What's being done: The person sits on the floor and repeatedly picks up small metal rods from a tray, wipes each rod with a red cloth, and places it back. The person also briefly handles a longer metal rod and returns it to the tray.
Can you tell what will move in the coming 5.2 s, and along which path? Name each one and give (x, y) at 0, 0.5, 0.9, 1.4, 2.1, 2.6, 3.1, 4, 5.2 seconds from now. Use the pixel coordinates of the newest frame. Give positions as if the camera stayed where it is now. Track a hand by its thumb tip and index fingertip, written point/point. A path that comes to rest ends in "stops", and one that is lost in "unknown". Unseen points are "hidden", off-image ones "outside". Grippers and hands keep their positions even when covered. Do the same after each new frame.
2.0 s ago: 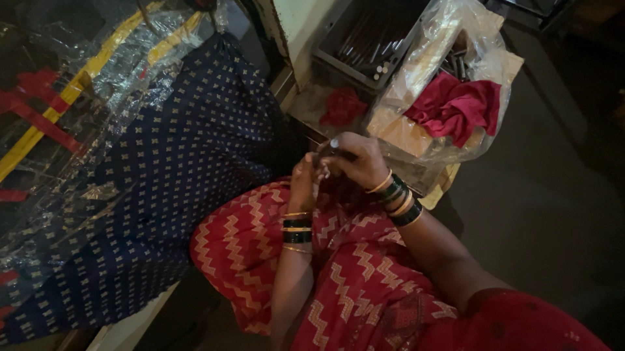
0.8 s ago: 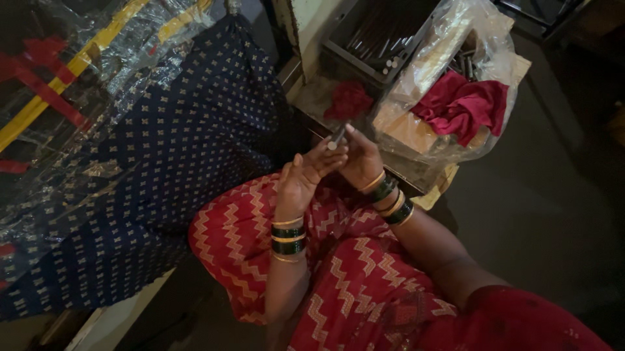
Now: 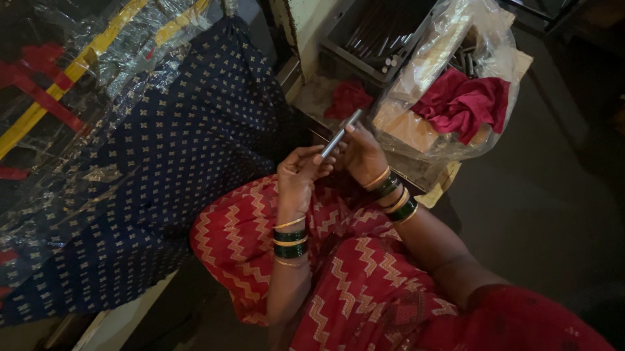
long metal rod: (340, 136) (344, 139) (341, 146) (340, 148) (354, 140) (399, 90) (395, 92) (368, 99) (369, 97)
left hand: (321, 155)/(322, 145) (304, 156)/(311, 145) (305, 150)/(309, 150) (313, 152)/(324, 152) (323, 153)/(339, 153) (323, 162)/(337, 160) (319, 163)/(330, 161) stops
right hand: (352, 126)/(348, 126) (349, 144)/(353, 129) (342, 152)/(348, 141) (343, 153)/(347, 138) (351, 141)/(361, 124) (403, 92)/(413, 80) (398, 92)/(408, 82) (366, 100)/(378, 92) (369, 97)/(374, 94)

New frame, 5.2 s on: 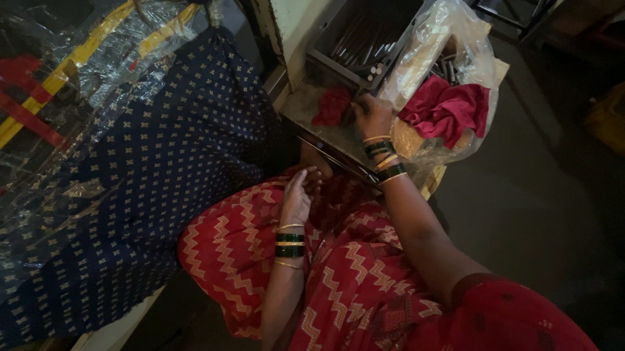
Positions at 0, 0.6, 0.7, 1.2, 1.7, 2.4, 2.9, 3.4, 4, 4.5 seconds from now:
large crimson cloth: (448, 109) (448, 109) (448, 109) (447, 106) (443, 110) (435, 127) (431, 125) (487, 146) (443, 155) (355, 175)
left hand: (304, 170)/(314, 168) (303, 171)/(314, 169) (305, 171)/(316, 168) (314, 171)/(324, 170) (319, 173)/(329, 172) (330, 172)/(340, 172) (333, 174)/(343, 175) (340, 178)/(350, 178) (362, 180)/(368, 164) (324, 183)/(345, 172)
right hand: (355, 104)/(360, 102) (380, 107)/(381, 103) (395, 99)/(397, 96) (422, 112)/(436, 98) (433, 112)/(450, 99) (444, 128)/(452, 121) (449, 134)/(457, 128) (515, 133)/(515, 137) (454, 156)/(458, 124) (340, 188)/(330, 162)

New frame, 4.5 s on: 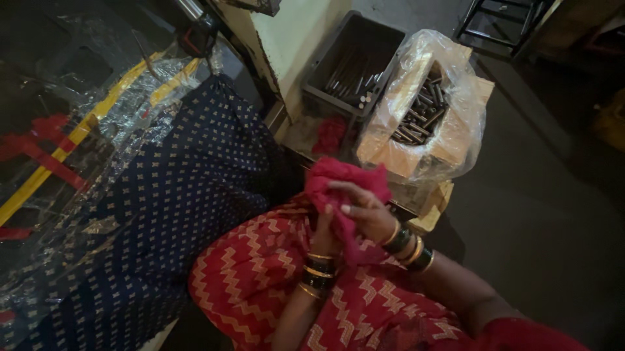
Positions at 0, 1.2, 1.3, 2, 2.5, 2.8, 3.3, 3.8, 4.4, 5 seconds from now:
large crimson cloth: (347, 195) (297, 194) (304, 188) (344, 209) (363, 202) (347, 200) (312, 206) (285, 208) (313, 202) (325, 181)
left hand: (327, 207)/(347, 195) (304, 191)/(307, 184) (321, 198)/(316, 189) (346, 210)/(358, 192) (368, 208)/(363, 194) (361, 203)/(341, 179) (313, 199)/(311, 185) (276, 201)/(275, 186) (299, 210)/(311, 185) (310, 198)/(334, 180)
right hand: (340, 210)/(328, 186) (339, 205)/(339, 169) (334, 212)/(328, 175) (351, 189)/(346, 193) (375, 166)/(364, 178) (357, 173)/(343, 176) (329, 212)/(314, 191) (320, 224)/(308, 206) (311, 224)/(301, 190) (326, 197)/(325, 170)

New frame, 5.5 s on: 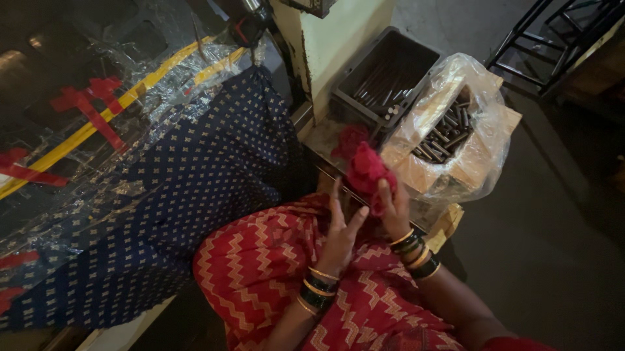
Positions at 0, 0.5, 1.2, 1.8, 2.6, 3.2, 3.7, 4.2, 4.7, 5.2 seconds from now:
large crimson cloth: (369, 175) (315, 196) (343, 198) (363, 190) (341, 195) (348, 195) (419, 147) (444, 155) (451, 154) (451, 154)
left hand: (366, 209)/(337, 176) (306, 204)/(318, 190) (351, 213)/(342, 185) (342, 208)/(362, 189) (328, 204)/(345, 188) (355, 212)/(369, 201) (384, 226)/(397, 206) (380, 219)/(396, 209) (370, 209)/(388, 204) (333, 200)/(347, 194)
right hand: (382, 180)/(379, 164) (336, 223)/(323, 196) (340, 226)/(338, 188) (356, 202)/(362, 177) (343, 219)/(343, 190) (345, 214)/(341, 191) (407, 155)/(418, 140) (423, 156)/(441, 138) (376, 125)/(386, 91) (248, 37)/outside

